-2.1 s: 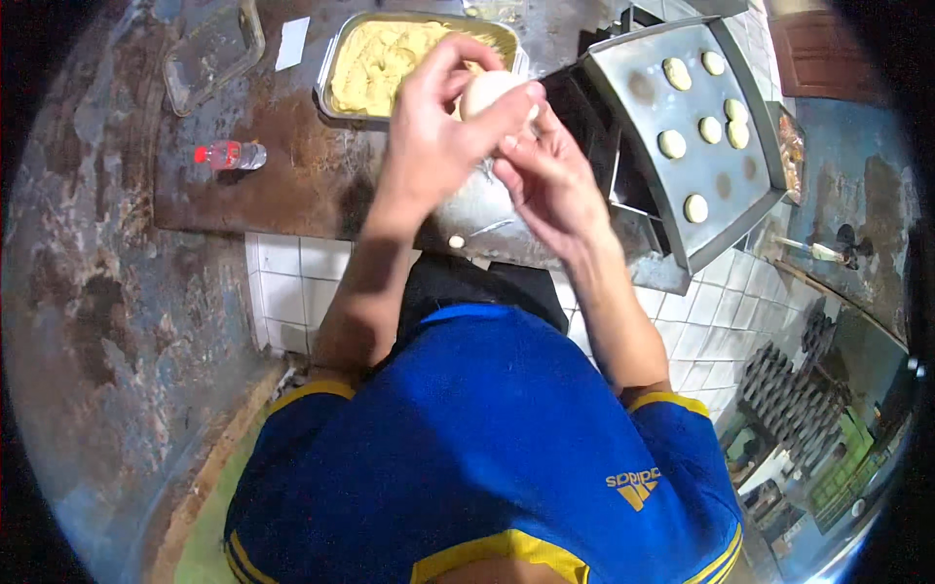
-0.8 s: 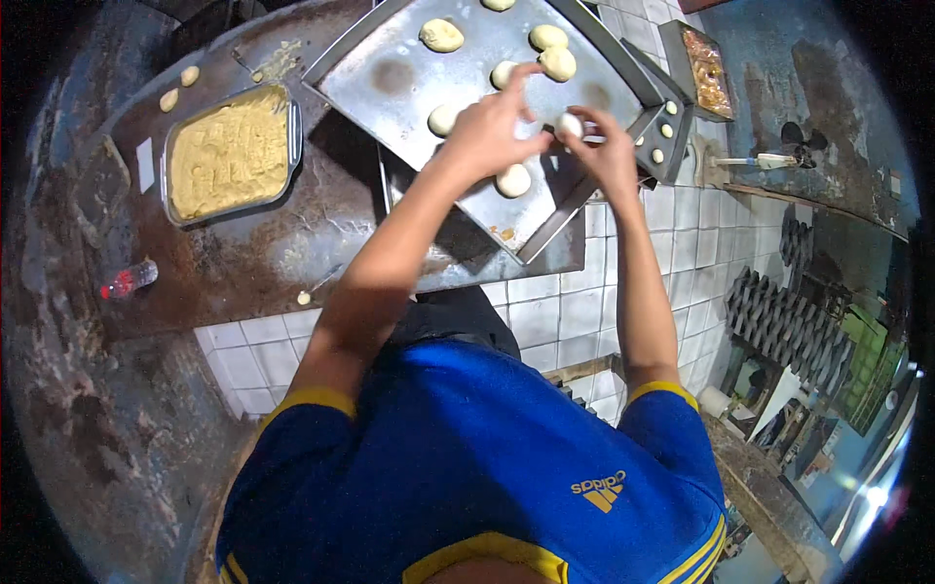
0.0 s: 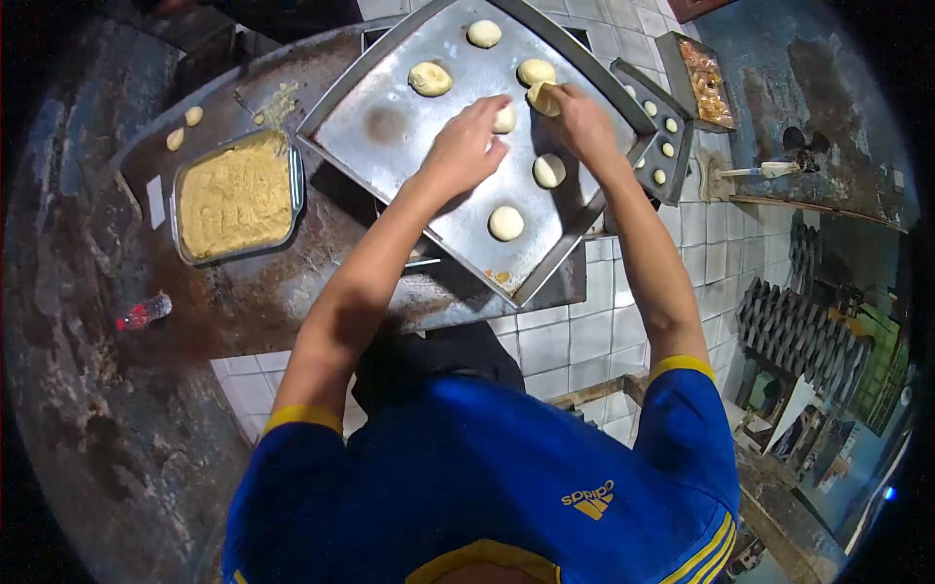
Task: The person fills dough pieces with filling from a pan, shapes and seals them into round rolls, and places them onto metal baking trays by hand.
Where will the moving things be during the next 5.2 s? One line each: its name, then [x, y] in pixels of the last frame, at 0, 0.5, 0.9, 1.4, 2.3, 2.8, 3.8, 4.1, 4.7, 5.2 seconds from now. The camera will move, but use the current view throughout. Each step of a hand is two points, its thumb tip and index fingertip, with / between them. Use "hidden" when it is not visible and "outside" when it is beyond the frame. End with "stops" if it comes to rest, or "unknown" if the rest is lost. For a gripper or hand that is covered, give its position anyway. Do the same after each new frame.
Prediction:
pale dough piece: [544, 98] [543, 129] [364, 160] [164, 263] [198, 316] [193, 318] [195, 316] [195, 309] [189, 296] [198, 321]
small metal spoon: [324, 323] [324, 323] [324, 323] [324, 323] [336, 333] [295, 218] [292, 219] [265, 244] [265, 282] [246, 350]
left hand: [496, 135]/[501, 97] [518, 86]/[526, 84] [319, 116]/[366, 142] [139, 235]/[159, 232] [210, 325]/[198, 309] [201, 324]/[192, 311] [204, 322]/[194, 309] [205, 314]/[195, 301] [203, 299]/[197, 287] [223, 333]/[219, 301]
right hand: [551, 113]/[550, 88] [555, 134]/[544, 126] [351, 161]/[364, 149] [152, 215]/[164, 224] [338, 324]/[333, 315] [307, 219]/[299, 210] [295, 219]/[294, 214] [267, 242]/[273, 237] [279, 307]/[266, 293] [203, 355]/[180, 299]

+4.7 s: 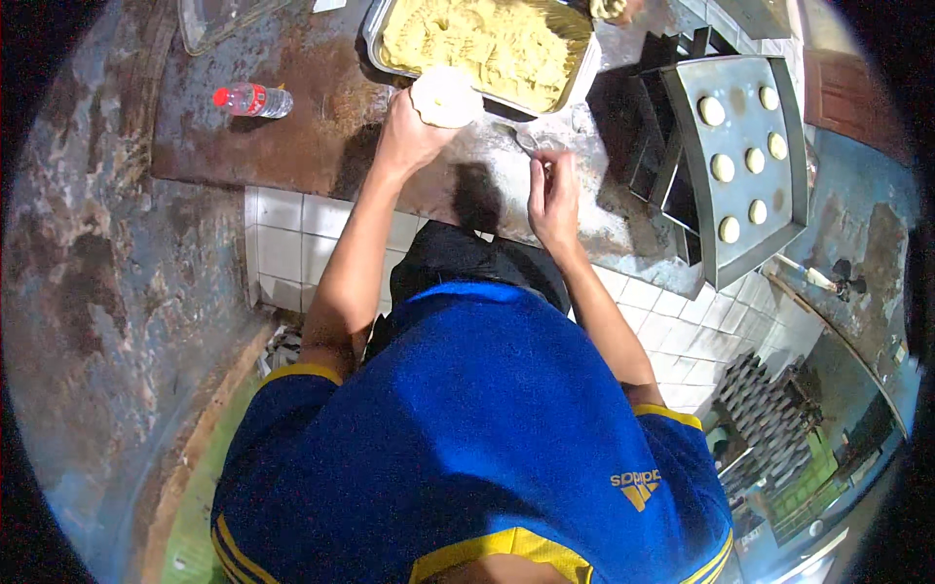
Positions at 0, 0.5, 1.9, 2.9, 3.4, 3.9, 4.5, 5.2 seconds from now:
pale dough piece: [446, 98] [510, 140] [507, 132] [775, 279] [781, 250] [788, 208] stops
pale dough piece: [777, 146] [777, 146] [777, 146] [777, 146] [777, 146] [777, 146] [776, 145] [753, 155]
small metal spoon: [523, 143] [531, 208] stops
left hand: [476, 115]/[463, 96] [526, 175]/[527, 136] [518, 118]/[532, 113] [799, 316]/[836, 234] [781, 268]/[795, 221] [776, 222]/[804, 176] [640, 152]/[635, 107] [758, 107]/[737, 135]
right hand: [534, 179]/[536, 158] [502, 188]/[516, 99] [503, 166]/[513, 74] [773, 283]/[764, 219] [776, 269]/[800, 238] [785, 211]/[794, 204] [774, 160]/[780, 143] [756, 176]/[754, 149]

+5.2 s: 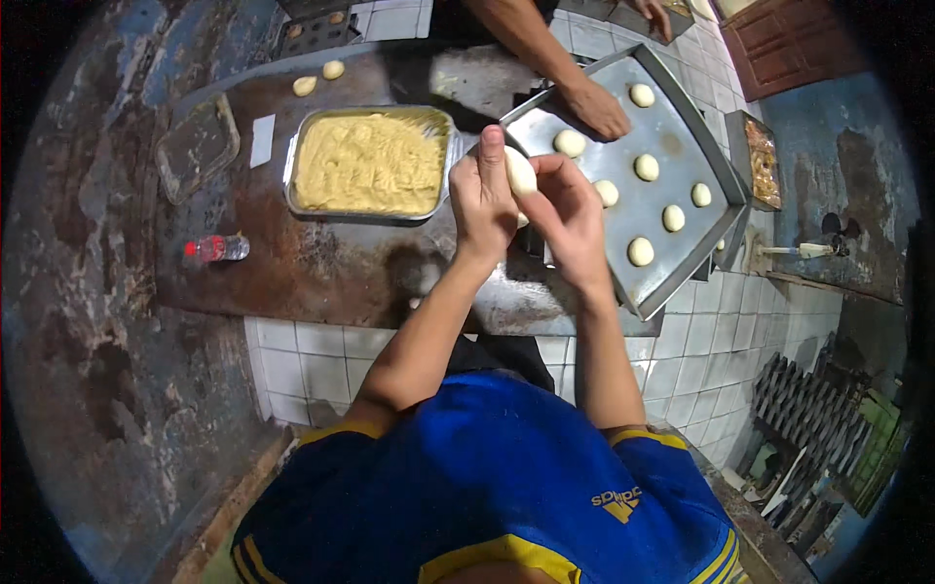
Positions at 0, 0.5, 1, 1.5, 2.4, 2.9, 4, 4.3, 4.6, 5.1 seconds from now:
pale dough piece: [519, 175] [350, 231] [327, 265] [283, 261] [313, 233] [334, 252] [318, 262] [316, 258] [322, 244] [476, 227]
small metal spoon: [397, 305] [397, 305] [424, 298] [400, 197] [308, 230] [382, 309] [382, 309] [382, 309] [382, 309] hidden
left hand: [486, 130]/[514, 164] [334, 198]/[336, 195] [348, 276]/[338, 247] [311, 264]/[302, 254] [335, 244]/[321, 221] [349, 267]/[344, 248] [311, 253]/[337, 244] [320, 252]/[335, 234] [316, 236]/[329, 218] [524, 253]/[512, 195]
right hand: [516, 196]/[522, 168] [319, 186]/[325, 205] [446, 291]/[449, 282] [426, 203]/[416, 193] [359, 245]/[332, 231] [400, 285]/[406, 257] [318, 262]/[319, 241] [310, 278]/[295, 217] [327, 249]/[325, 222] [481, 229]/[496, 184]

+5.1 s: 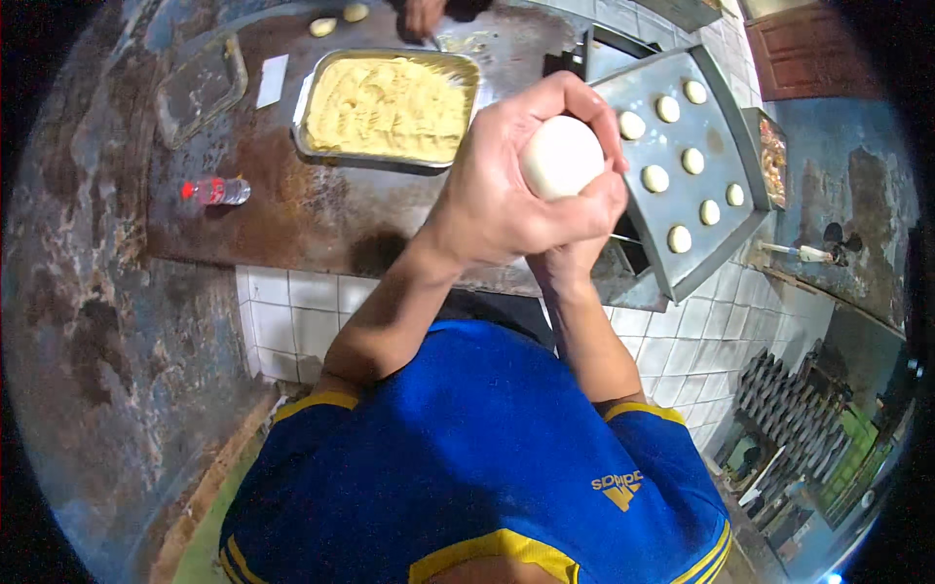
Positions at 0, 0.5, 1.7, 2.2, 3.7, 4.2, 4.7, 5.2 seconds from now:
pale dough piece: [561, 158] [589, 162] hidden [733, 169] stops
pale dough piece: hidden hidden hidden hidden [708, 180] [697, 176] [699, 236] [696, 317]
metal baking tray: [684, 164] [684, 164] [684, 164] [683, 163] [738, 198] stops
left hand: [615, 191]/[608, 129] [735, 197]/[741, 148] [600, 223]/[581, 192] [637, 215]/[641, 213] [704, 293]/[700, 274] [643, 267]/[643, 248] [687, 221]/[680, 211] [712, 284]/[704, 295]
right hand: [557, 163]/[567, 123] [721, 222]/[720, 206] [708, 135]/[714, 122] [715, 273]/[724, 271] [736, 224]/[736, 216] [698, 189]/[699, 173] [698, 247]/[699, 227] [722, 286]/[706, 282]

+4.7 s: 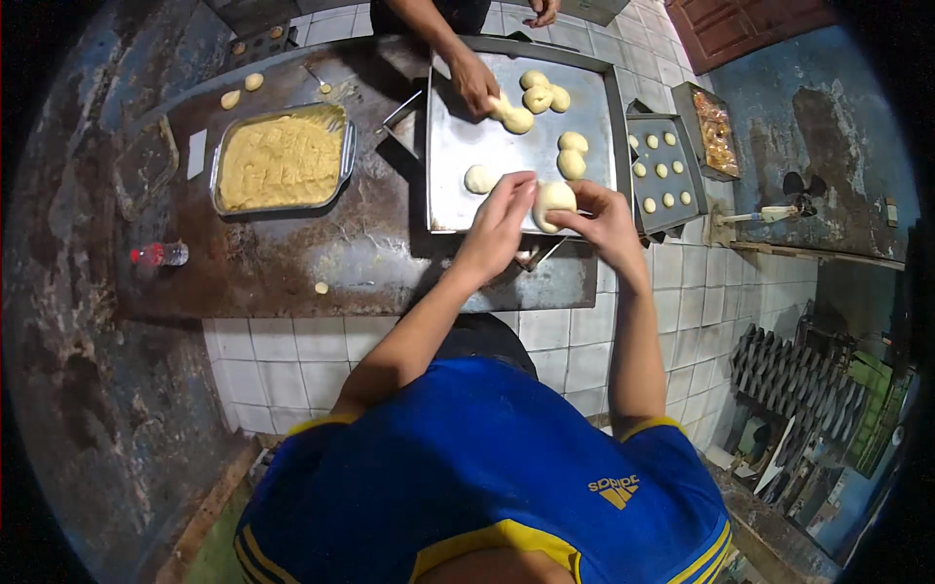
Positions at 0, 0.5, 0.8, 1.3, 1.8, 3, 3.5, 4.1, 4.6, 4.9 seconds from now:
pale dough piece: [554, 204] [513, 286] [438, 318] [277, 282] [209, 254] [217, 229] [222, 227] [259, 283] [241, 279] [209, 273]
small metal spoon: hidden hidden [324, 376] hidden hidden [303, 197] [240, 227] [309, 271] [357, 300] [357, 300]
left hand: [522, 190]/[525, 185] [488, 236]/[506, 256] [395, 277]/[415, 289] [302, 284]/[293, 264] [228, 251]/[224, 246] [232, 231]/[224, 228] [240, 226]/[234, 218] [289, 293]/[278, 264] [271, 312]/[277, 263] [223, 291]/[234, 260]
right hand: [553, 216]/[555, 195] [527, 238]/[517, 242] [447, 263]/[434, 271] [270, 251]/[292, 244] [345, 256]/[337, 247] [302, 195]/[304, 192] [268, 240]/[246, 232] [271, 322]/[235, 258] [242, 283]/[238, 262] [212, 284]/[209, 248]

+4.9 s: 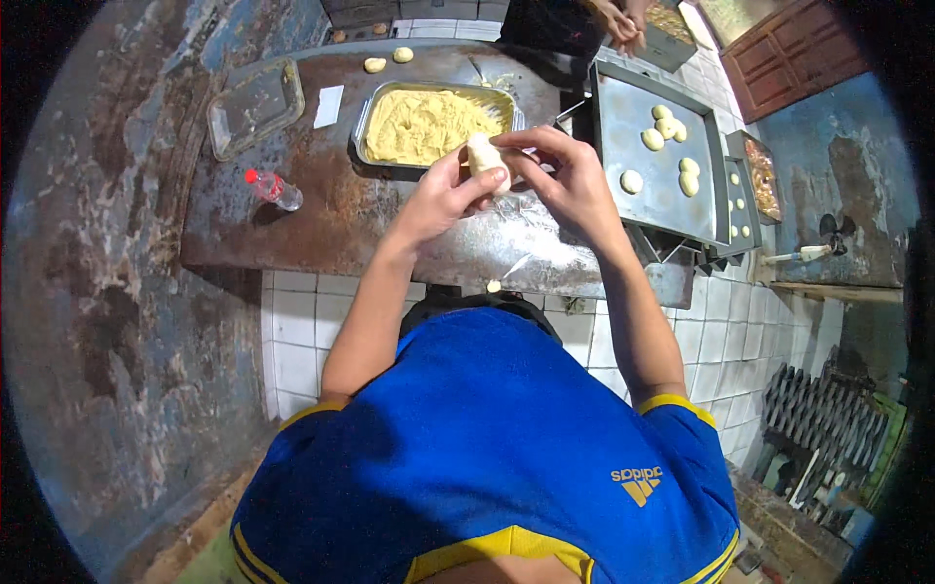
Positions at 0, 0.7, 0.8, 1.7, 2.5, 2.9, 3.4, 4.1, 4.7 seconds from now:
pale dough piece: [488, 164] [413, 149] [416, 145] [637, 128] [690, 189] [678, 192] [666, 196] stops
pale dough piece: [688, 184] [688, 184] [688, 184] [688, 184] [688, 184] [688, 184] [687, 183] [689, 167] [567, 114]
left hand: [507, 184]/[506, 165] [420, 145]/[433, 132] [418, 136]/[430, 124] [680, 141]/[665, 93] [692, 198]/[693, 168] [643, 202]/[638, 156] [678, 176]/[692, 158] [690, 141]/[693, 160] [558, 67]/[570, 93]
right hand: [506, 170]/[503, 138] [425, 149]/[423, 118] [409, 178]/[409, 94] [635, 127]/[626, 108] [693, 190]/[694, 172] [660, 207]/[658, 181] [690, 189]/[689, 174] [690, 173]/[687, 162] [579, 72]/[569, 82]

